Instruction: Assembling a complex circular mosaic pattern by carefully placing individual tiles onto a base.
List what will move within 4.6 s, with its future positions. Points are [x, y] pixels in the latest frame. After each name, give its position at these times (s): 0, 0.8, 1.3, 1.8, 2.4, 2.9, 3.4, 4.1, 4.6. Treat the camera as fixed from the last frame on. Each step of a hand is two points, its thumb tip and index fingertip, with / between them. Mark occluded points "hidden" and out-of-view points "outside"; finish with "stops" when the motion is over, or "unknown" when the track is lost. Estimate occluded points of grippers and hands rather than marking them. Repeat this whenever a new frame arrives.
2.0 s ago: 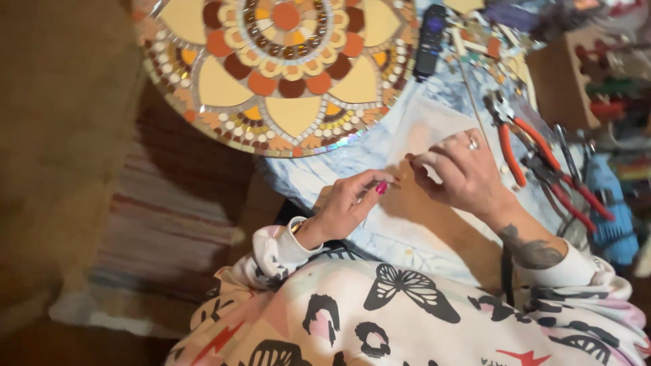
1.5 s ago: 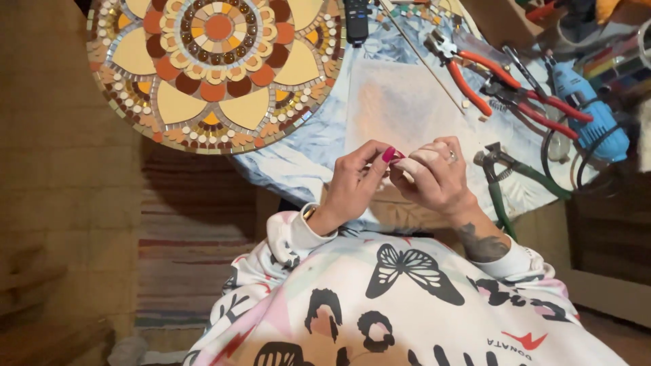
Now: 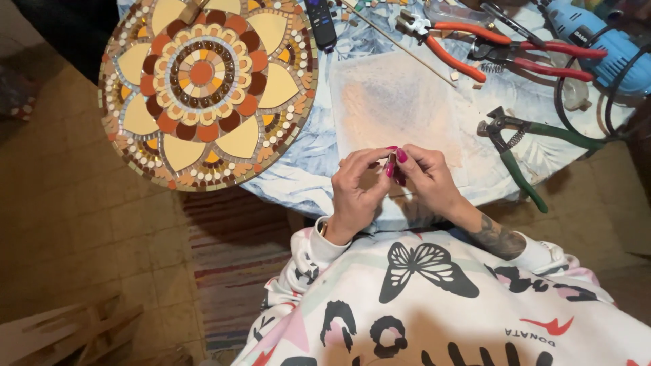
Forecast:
small mosaic tile: [393, 158] hidden hidden hidden [406, 158] [405, 157] hidden hidden hidden
left hand: [387, 173]/[387, 151] [400, 206]/[399, 171] [400, 207]/[395, 169] [401, 206]/[396, 167] [392, 170]/[400, 143] [394, 170]/[394, 153] [396, 199]/[392, 163] [400, 207]/[391, 165] [400, 211]/[391, 167]
right hand: [399, 157]/[390, 168] [364, 98]/[372, 98] [411, 142]/[410, 139] [452, 163]/[457, 162] [413, 155]/[417, 163] [413, 156]/[413, 169] [439, 159]/[449, 158] [443, 163]/[443, 162] [380, 126]/[389, 123]

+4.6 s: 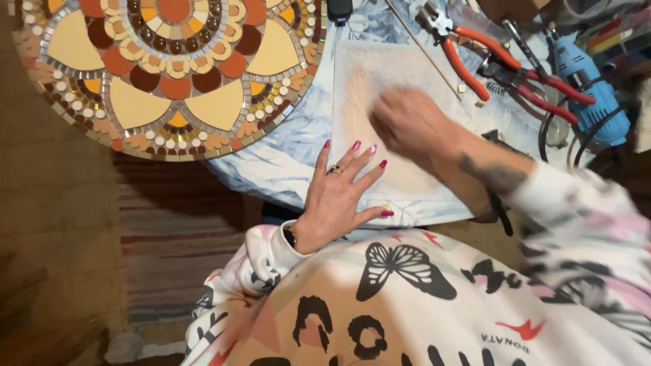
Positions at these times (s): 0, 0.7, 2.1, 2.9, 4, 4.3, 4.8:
left hand: [385, 213]/[382, 166] [383, 213]/[381, 167] [396, 179]/[395, 147] [386, 204]/[383, 163] [391, 212]/[385, 167] [389, 209]/[385, 164] [392, 177]/[394, 141]
right hand: [375, 120]/[384, 118] [383, 131]/[388, 125] [414, 154]/[415, 162] [394, 137]/[396, 134] [372, 114]/[379, 116] [400, 153]/[405, 151] [414, 165]/[418, 168]

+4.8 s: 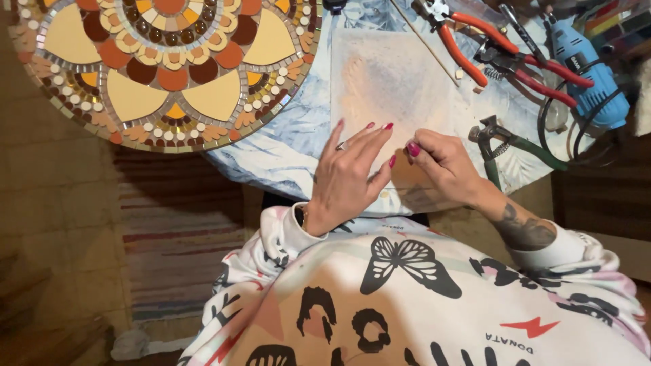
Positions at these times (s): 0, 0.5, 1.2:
left hand: [387, 164]/[389, 128] [392, 164]/[399, 143] [383, 190]/[380, 155]
right hand: [410, 153]/[414, 156] [403, 151]/[404, 154] [355, 84]/[365, 86]

